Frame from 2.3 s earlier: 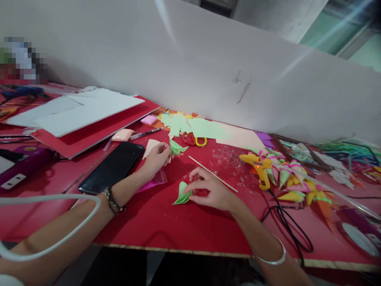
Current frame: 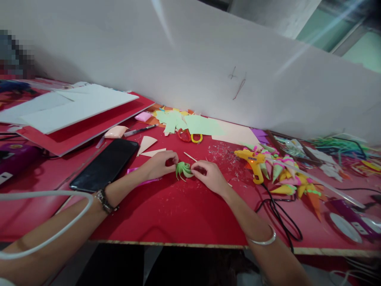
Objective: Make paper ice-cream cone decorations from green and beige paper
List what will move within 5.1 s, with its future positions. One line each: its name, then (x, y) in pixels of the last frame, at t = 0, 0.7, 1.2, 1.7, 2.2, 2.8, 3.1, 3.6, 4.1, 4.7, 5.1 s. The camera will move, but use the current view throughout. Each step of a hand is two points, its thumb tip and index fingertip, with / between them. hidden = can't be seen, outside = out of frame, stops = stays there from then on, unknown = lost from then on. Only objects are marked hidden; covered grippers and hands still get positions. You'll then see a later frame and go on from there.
left hand: (177, 166)/(177, 166) (179, 163)/(182, 164) (180, 166)/(182, 165) (181, 165)/(182, 166) (181, 165)/(182, 165) (179, 167)/(180, 168) (179, 168)/(180, 170) (181, 169)/(182, 170) stops

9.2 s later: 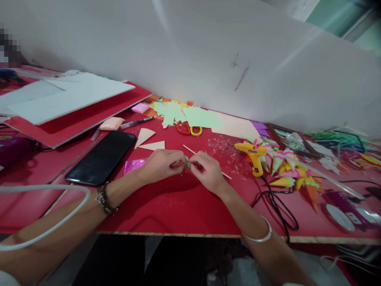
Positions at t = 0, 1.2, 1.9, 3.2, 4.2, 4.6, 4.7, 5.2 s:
green folded paper swirl: (187, 164) (180, 171) (179, 162) (178, 167) (188, 154) (189, 158) stops
left hand: (180, 164)/(181, 164) (185, 180)/(196, 158) (185, 168)/(188, 147) (186, 178)/(196, 152) (181, 156)/(182, 153) (182, 157)/(184, 155) (181, 157)/(183, 156) (182, 159)/(183, 159)
right hand: (192, 164)/(189, 166) (187, 170)/(184, 170) (184, 173)/(187, 155) (190, 167)/(186, 165) (199, 158)/(195, 157) (196, 162)/(192, 160) (195, 162)/(191, 160) (191, 163)/(190, 161)

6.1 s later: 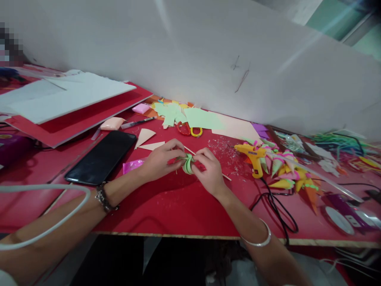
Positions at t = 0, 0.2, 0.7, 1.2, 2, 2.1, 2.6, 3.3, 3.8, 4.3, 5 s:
green folded paper swirl: (188, 164) (187, 162) (183, 163) (181, 165) (181, 164) (180, 166) (184, 170) (183, 168) (182, 170) (183, 175) (180, 174)
beige paper cone: (152, 146) (152, 146) (152, 146) (152, 146) (152, 146) (152, 146) (152, 146) (152, 146) (152, 146) (152, 146) (162, 148)
left hand: (181, 160)/(185, 160) (182, 158)/(185, 158) (185, 178)/(192, 142) (186, 175)/(193, 149) (182, 171)/(191, 149) (181, 172)/(193, 149) (185, 178)/(196, 151) (187, 178)/(193, 147) (186, 179)/(195, 155) (182, 169)/(188, 145) (168, 152)/(162, 150)
right hand: (193, 163)/(191, 163) (193, 163)/(190, 161) (191, 164)/(187, 163) (188, 168)/(183, 168) (182, 176)/(186, 161) (180, 177)/(184, 159) (179, 178)/(179, 164) (179, 180)/(181, 161) (182, 175)/(183, 156) (186, 170)/(188, 152) (200, 156)/(198, 156)

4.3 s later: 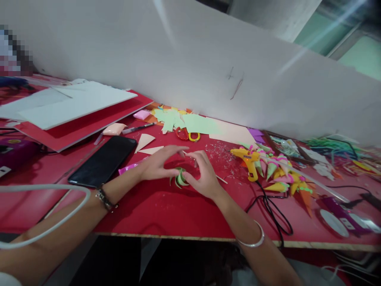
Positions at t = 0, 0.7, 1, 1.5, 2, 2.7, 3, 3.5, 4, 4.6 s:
beige paper cone: (152, 150) (162, 152) (163, 144) (163, 148) (164, 154) (167, 152) (167, 149) (166, 148) (165, 152) (165, 155)
yellow hot glue gun: (247, 158) (247, 158) (247, 158) (247, 154) (244, 133) (223, 137) (217, 137) (207, 140) (195, 146) (194, 147)
pink paper ice-cream cone: hidden hidden hidden hidden hidden (196, 150) (190, 148) (188, 150) (190, 153) (190, 153)
left hand: (180, 171)/(186, 149) (167, 156)/(162, 154) (168, 147)/(165, 148) (174, 153)/(170, 156) (171, 155)/(164, 159) (171, 155)/(166, 157) (170, 153)/(166, 154) (169, 151)/(167, 151) (172, 153)/(169, 150) (172, 153)/(168, 150)
right hand: (184, 173)/(186, 156) (198, 160)/(195, 160) (219, 167)/(218, 168) (246, 162)/(253, 162) (247, 147)/(249, 141) (218, 149)/(230, 141) (212, 151)/(225, 141) (204, 157)/(218, 144) (196, 163)/(206, 147) (198, 164)/(203, 149)

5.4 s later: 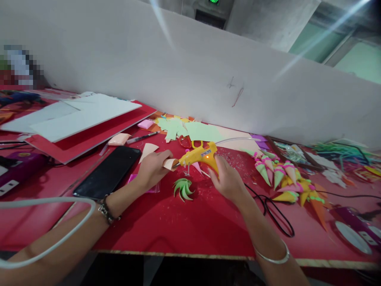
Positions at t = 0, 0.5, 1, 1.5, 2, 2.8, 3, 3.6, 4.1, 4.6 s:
yellow hot glue gun: (201, 155) (205, 152) (206, 152) (206, 152) (207, 152) (207, 150) (205, 151) (200, 153) (205, 150) (199, 154)
left hand: (175, 164)/(170, 162) (177, 163)/(170, 164) (176, 165)/(171, 164) (176, 165)/(172, 166) (175, 165)/(171, 167) (180, 168)/(177, 161) (178, 166)/(175, 159) (175, 164)/(172, 159) (178, 166)/(173, 158) (170, 162)/(166, 157)
right hand: (210, 169)/(210, 157) (213, 167)/(214, 155) (209, 169)/(216, 154) (213, 166)/(217, 154) (214, 166)/(219, 153) (213, 166)/(219, 152) (211, 167)/(217, 152) (208, 170)/(212, 155) (212, 167)/(216, 151) (209, 170)/(211, 155)

